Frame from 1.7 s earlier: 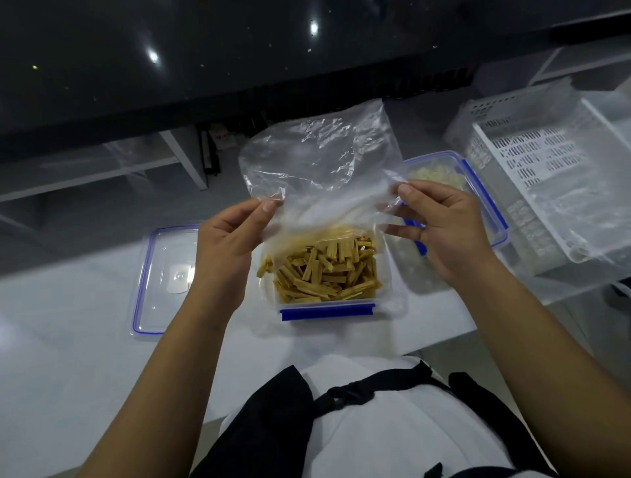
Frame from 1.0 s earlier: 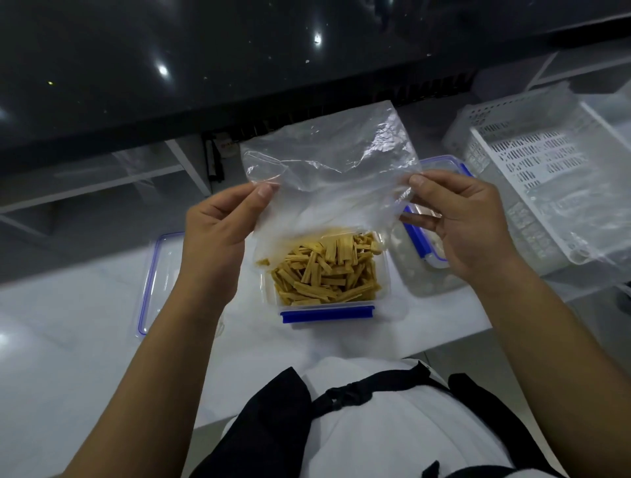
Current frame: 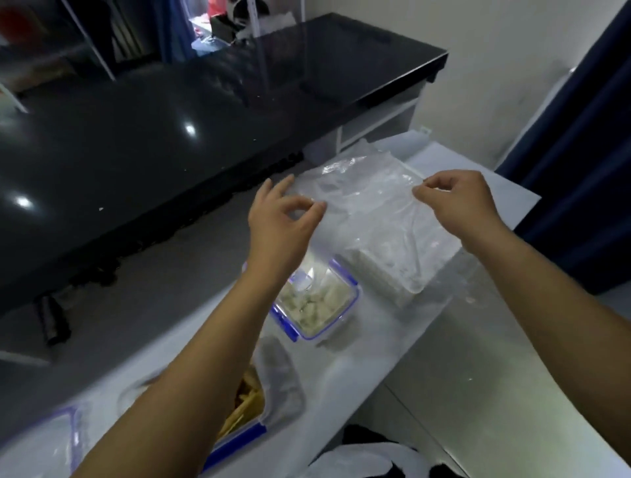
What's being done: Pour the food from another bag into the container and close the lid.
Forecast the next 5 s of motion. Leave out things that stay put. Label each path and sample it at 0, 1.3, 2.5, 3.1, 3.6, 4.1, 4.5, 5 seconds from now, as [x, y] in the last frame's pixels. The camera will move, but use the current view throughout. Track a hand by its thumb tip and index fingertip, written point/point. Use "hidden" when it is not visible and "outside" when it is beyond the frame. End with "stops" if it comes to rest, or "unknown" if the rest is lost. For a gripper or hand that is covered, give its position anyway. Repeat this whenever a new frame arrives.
clear plastic bag: [370, 205] [359, 239] stops
clear lid with blue rim: [41, 451] [41, 451] outside [179, 386] [265, 355] [300, 351] [283, 355] [202, 394]
left hand: [319, 204]/[318, 207] [91, 441]/[44, 415] outside outside/[130, 445] outside/[88, 456] [133, 465]/[99, 452] outside/[73, 452] outside
right hand: [411, 186]/[415, 192] [187, 384]/[167, 341] outside outside/[119, 388] [208, 462]/[225, 318] [260, 420]/[272, 312] [245, 437]/[251, 318] outside/[133, 390]

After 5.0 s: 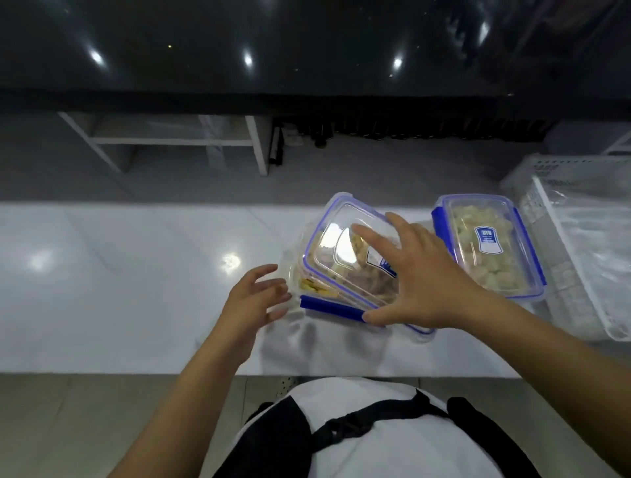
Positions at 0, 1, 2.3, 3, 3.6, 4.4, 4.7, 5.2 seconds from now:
clear container of yellow food sticks: [343, 276] [339, 266] [340, 266] [331, 265] [328, 261] stops
clear lid with blue rim: [370, 264] [362, 262] [345, 255] [339, 252] [386, 303] [400, 316] [394, 320] [383, 304]
left hand: [281, 285]/[277, 266] [286, 261]/[281, 250] [300, 274]/[286, 257] [287, 276]/[272, 258] [297, 281]/[287, 265] stops
right hand: [363, 317]/[359, 220] [346, 304]/[349, 233] [321, 288]/[332, 223] [305, 276]/[336, 217] [359, 342]/[379, 267] [372, 358]/[398, 282] [365, 360]/[385, 286] [355, 342]/[374, 272]

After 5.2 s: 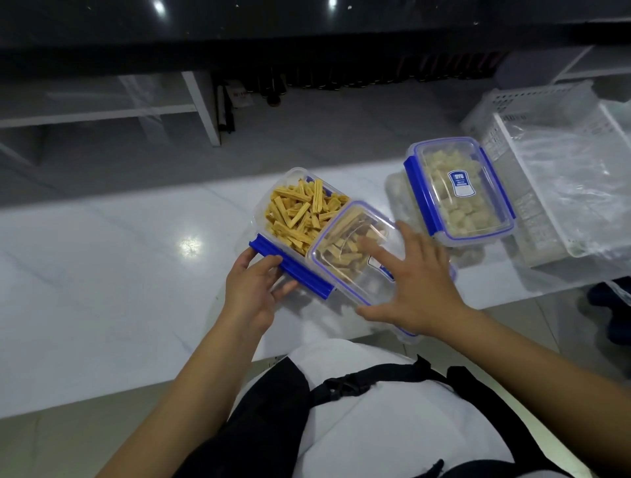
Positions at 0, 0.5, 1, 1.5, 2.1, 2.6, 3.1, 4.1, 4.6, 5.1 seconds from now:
clear container of yellow food sticks: [312, 229] [312, 230] [314, 232] [315, 232] [312, 231] [311, 234] [313, 245] [324, 243] stops
clear lid with blue rim: [380, 266] [356, 247] [338, 234] [327, 230] [320, 223] [320, 228] [316, 240] [324, 238] stops
left hand: [281, 256]/[267, 242] [280, 258]/[269, 242] [279, 260]/[267, 243] [279, 259]/[267, 241] [278, 261]/[269, 242] [275, 258]/[271, 241] [279, 237]/[272, 219] [298, 247]/[269, 214] [298, 245]/[268, 213] [318, 265]/[278, 216]
right hand: [355, 309]/[361, 235] [326, 287]/[338, 215] [312, 276]/[319, 199] [303, 270]/[306, 201] [293, 259]/[304, 191] [303, 247]/[305, 204] [325, 278]/[307, 229] [346, 229]/[347, 200] [343, 223]/[348, 202] [335, 281]/[340, 228]

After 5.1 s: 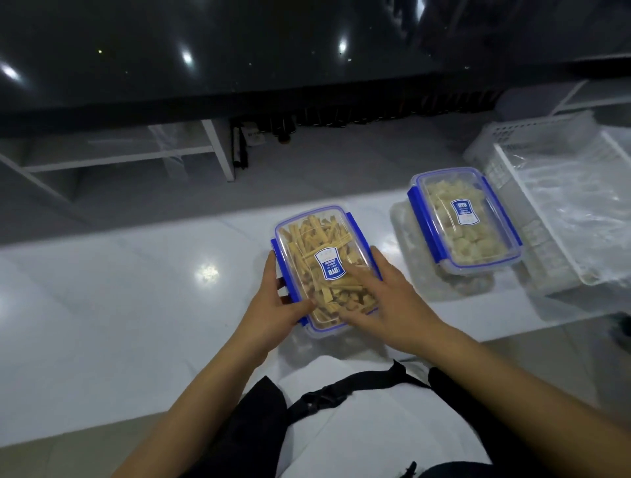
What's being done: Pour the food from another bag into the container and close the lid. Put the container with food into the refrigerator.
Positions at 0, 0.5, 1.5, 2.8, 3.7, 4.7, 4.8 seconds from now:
clear container of yellow food sticks: [327, 271] [359, 236] [383, 342] outside outside outside outside
clear lid with blue rim: [328, 266] [362, 232] [385, 337] outside outside outside outside
left hand: [322, 293]/[285, 246] [354, 252]/[328, 207] [353, 358]/[345, 297] outside outside outside outside
right hand: [340, 309]/[344, 256] [372, 287]/[374, 245] [443, 328]/[423, 331] outside outside outside outside

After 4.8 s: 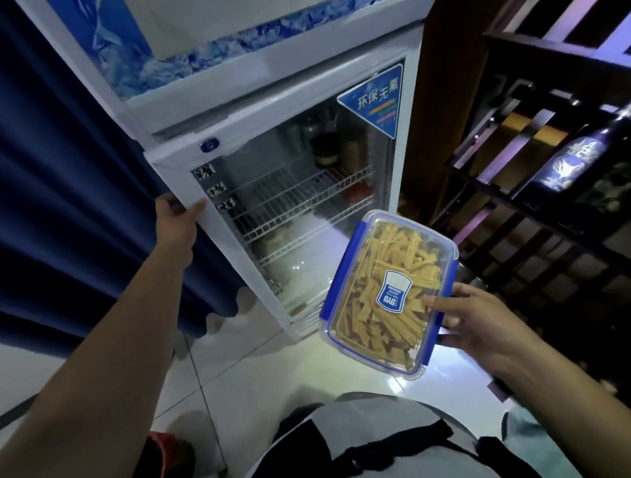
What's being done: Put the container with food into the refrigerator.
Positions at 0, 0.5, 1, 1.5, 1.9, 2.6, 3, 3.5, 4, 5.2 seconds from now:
clear container of yellow food sticks: [390, 295] [444, 392] outside outside [574, 425] [325, 233] [312, 192] [309, 182] [301, 172] [302, 175]
clear lid with blue rim: [392, 293] [446, 392] outside outside [579, 424] [324, 228] [310, 186] [306, 175] [299, 165] [299, 169]
glass refrigerator door: [301, 197] [362, 210] [429, 219] [452, 202] [476, 181] stops
left hand: [203, 199]/[186, 199] [316, 298]/[292, 259] [511, 334]/[480, 284] outside/[584, 280] [540, 363]/[526, 344] [302, 255]/[302, 252] [299, 205]/[301, 207] [300, 193]/[287, 187] [313, 207]/[300, 177] [316, 217]/[299, 187]
right hand: [419, 301]/[419, 290] [471, 432]/[474, 419] outside outside [624, 461]/[630, 448] [347, 229]/[346, 199] [329, 207]/[325, 185] [335, 191]/[325, 174] [334, 194]/[320, 170] [335, 199]/[328, 172]

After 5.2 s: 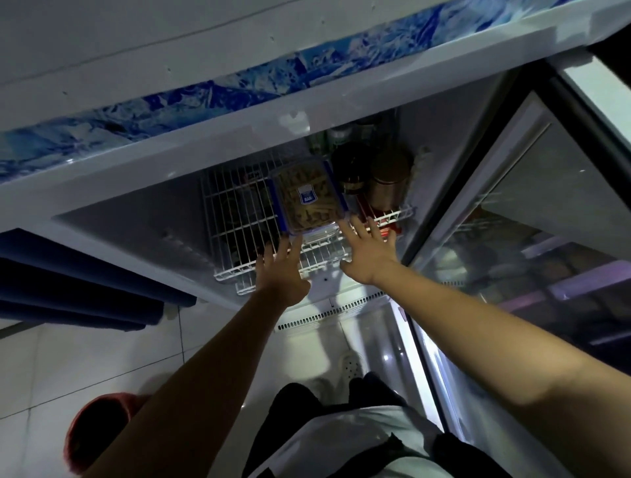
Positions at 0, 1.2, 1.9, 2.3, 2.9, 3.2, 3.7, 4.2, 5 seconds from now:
left hand: [307, 281]/[295, 231] outside outside outside unknown

